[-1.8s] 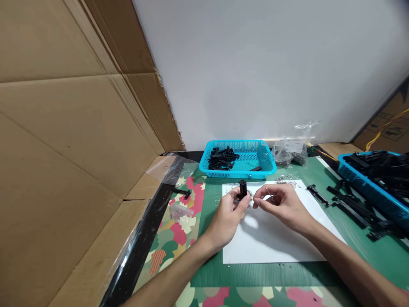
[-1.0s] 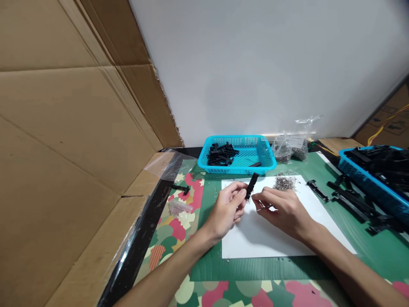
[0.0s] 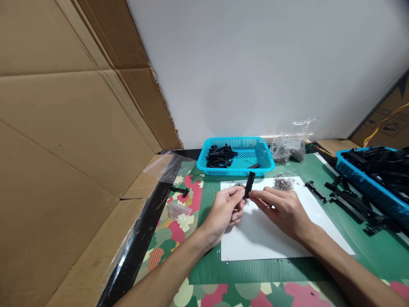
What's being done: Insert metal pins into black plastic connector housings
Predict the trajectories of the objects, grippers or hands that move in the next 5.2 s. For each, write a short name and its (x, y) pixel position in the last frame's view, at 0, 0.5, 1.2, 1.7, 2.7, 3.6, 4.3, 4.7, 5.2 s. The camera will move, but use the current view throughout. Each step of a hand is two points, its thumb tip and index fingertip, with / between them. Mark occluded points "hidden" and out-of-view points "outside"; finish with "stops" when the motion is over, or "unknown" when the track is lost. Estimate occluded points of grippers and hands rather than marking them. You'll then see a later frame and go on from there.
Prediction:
black plastic connector housing: (249, 185) (253, 193) (258, 193) (263, 210) (256, 198) (238, 178) (243, 183) (239, 185) (234, 178)
left hand: (248, 188)/(246, 199) (246, 188)/(248, 205) (255, 201)/(251, 196) (260, 215)/(260, 208) (251, 207)/(255, 201) (239, 183)/(231, 182) (245, 191)/(238, 188) (246, 189)/(237, 186) (239, 185)/(233, 181)
right hand: (256, 197)/(250, 197) (259, 198)/(252, 196) (264, 196)/(256, 197) (294, 179)/(267, 195) (259, 204)/(257, 207) (253, 212)/(247, 214) (248, 211)/(245, 213) (249, 216)/(248, 218) (249, 219)/(247, 222)

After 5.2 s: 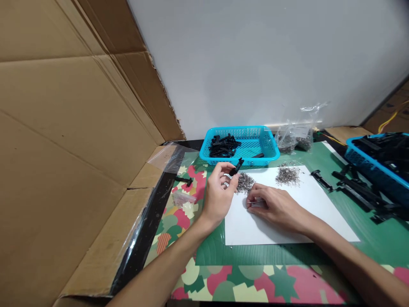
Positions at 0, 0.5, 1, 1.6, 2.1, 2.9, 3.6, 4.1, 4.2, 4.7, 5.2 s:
black plastic connector housing: (236, 167) (239, 163) (238, 162) (256, 174) (263, 177) (260, 175) (262, 179) stops
thin metal rod tool: hidden hidden hidden hidden (287, 202) (286, 208) (280, 215) (283, 207) (280, 209) (279, 202) (280, 200)
left hand: (241, 173)/(235, 169) (242, 173)/(239, 173) (244, 175)/(237, 174) (259, 188)/(257, 176) (263, 192)/(261, 181) (264, 194)/(259, 182) (266, 198)/(263, 182) (266, 196)/(265, 182) (266, 195)/(265, 182) stops
right hand: (251, 207)/(249, 209) (250, 208)/(246, 208) (252, 203)/(249, 207) (268, 184)/(267, 186) (270, 185)/(271, 191) (268, 193)/(267, 195) (275, 202)/(263, 200) (268, 195)/(267, 195) (268, 194)/(265, 196) stops

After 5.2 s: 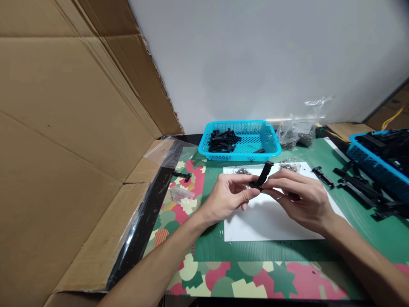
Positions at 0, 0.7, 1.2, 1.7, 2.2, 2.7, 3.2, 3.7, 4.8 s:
black plastic connector housing: (264, 175) (267, 176) (262, 174) (260, 180) (266, 194) (269, 199) (269, 199) (266, 198) (342, 158)
left hand: (264, 191)/(266, 177) (262, 186)/(267, 185) (258, 177)/(260, 192) (254, 186)/(256, 181) (260, 197)/(264, 191) (264, 203)/(267, 200) (264, 203)/(267, 200) (264, 203)/(266, 203) (248, 184)/(259, 179)
right hand: (270, 188)/(264, 191) (270, 188)/(265, 191) (270, 177)/(259, 184) (264, 181)/(258, 186) (283, 163)/(286, 188) (265, 165)/(274, 191) (263, 168)/(277, 195) (264, 172)/(274, 199) (339, 160)/(338, 157)

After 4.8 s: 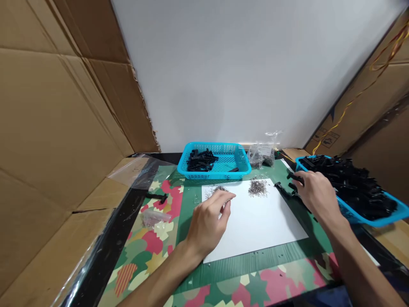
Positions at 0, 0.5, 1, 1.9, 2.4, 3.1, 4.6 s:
black plastic connector housing: (233, 170) (233, 170) (226, 168) (238, 197) (234, 191) (235, 188) (236, 192)
left hand: (228, 203)/(238, 198) (227, 213)/(239, 211) (226, 215)/(238, 213) (238, 202)/(236, 199) (234, 197)/(229, 201) (238, 201)/(233, 201) (241, 204)/(236, 205)
right hand: (294, 179)/(293, 177) (248, 164)/(244, 163) (227, 167)/(227, 168) (240, 198)/(239, 203) (255, 190)/(256, 193) (259, 198)/(252, 203) (258, 199)/(250, 203)

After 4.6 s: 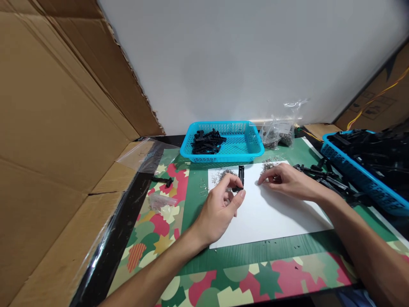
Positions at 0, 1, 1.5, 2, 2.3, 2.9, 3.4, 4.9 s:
black plastic connector housing: (241, 177) (241, 176) (240, 176) (236, 177) (236, 175) (242, 178) (243, 179) (247, 187)
left hand: (247, 190)/(242, 191) (247, 191)/(242, 191) (246, 192)/(250, 193) (241, 190)/(244, 193) (240, 189)/(242, 191) (245, 195)/(248, 196) (249, 195)/(249, 197) (247, 196)/(248, 179)
right hand: (268, 183)/(258, 186) (259, 192)/(258, 193) (259, 200)/(255, 204) (256, 198)/(255, 201) (255, 198)/(254, 202) (255, 199)/(254, 204) (250, 196)/(249, 193) (261, 178)/(262, 182)

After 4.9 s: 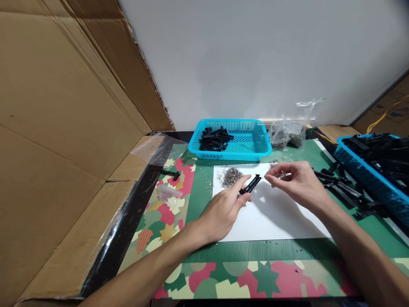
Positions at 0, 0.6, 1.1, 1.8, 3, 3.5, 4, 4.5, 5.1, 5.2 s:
black plastic connector housing: (251, 185) (251, 193) (252, 193) (251, 190) (260, 201) (260, 202) (259, 201) (230, 158) (228, 161) (229, 161)
left hand: (250, 194)/(252, 177) (254, 199)/(261, 190) (254, 200)/(260, 197) (250, 194)/(258, 186) (257, 211)/(265, 200) (253, 208)/(265, 198) (254, 209)/(264, 197) (229, 169)/(236, 161) (232, 171)/(239, 167) (232, 172)/(240, 167)
right hand: (265, 177)/(266, 181) (261, 186)/(263, 192) (261, 186)/(264, 192) (258, 184)/(257, 188) (277, 161)/(274, 196) (271, 160)/(276, 195) (270, 162)/(272, 196) (286, 151)/(255, 159) (249, 175)/(247, 178) (249, 175)/(247, 178)

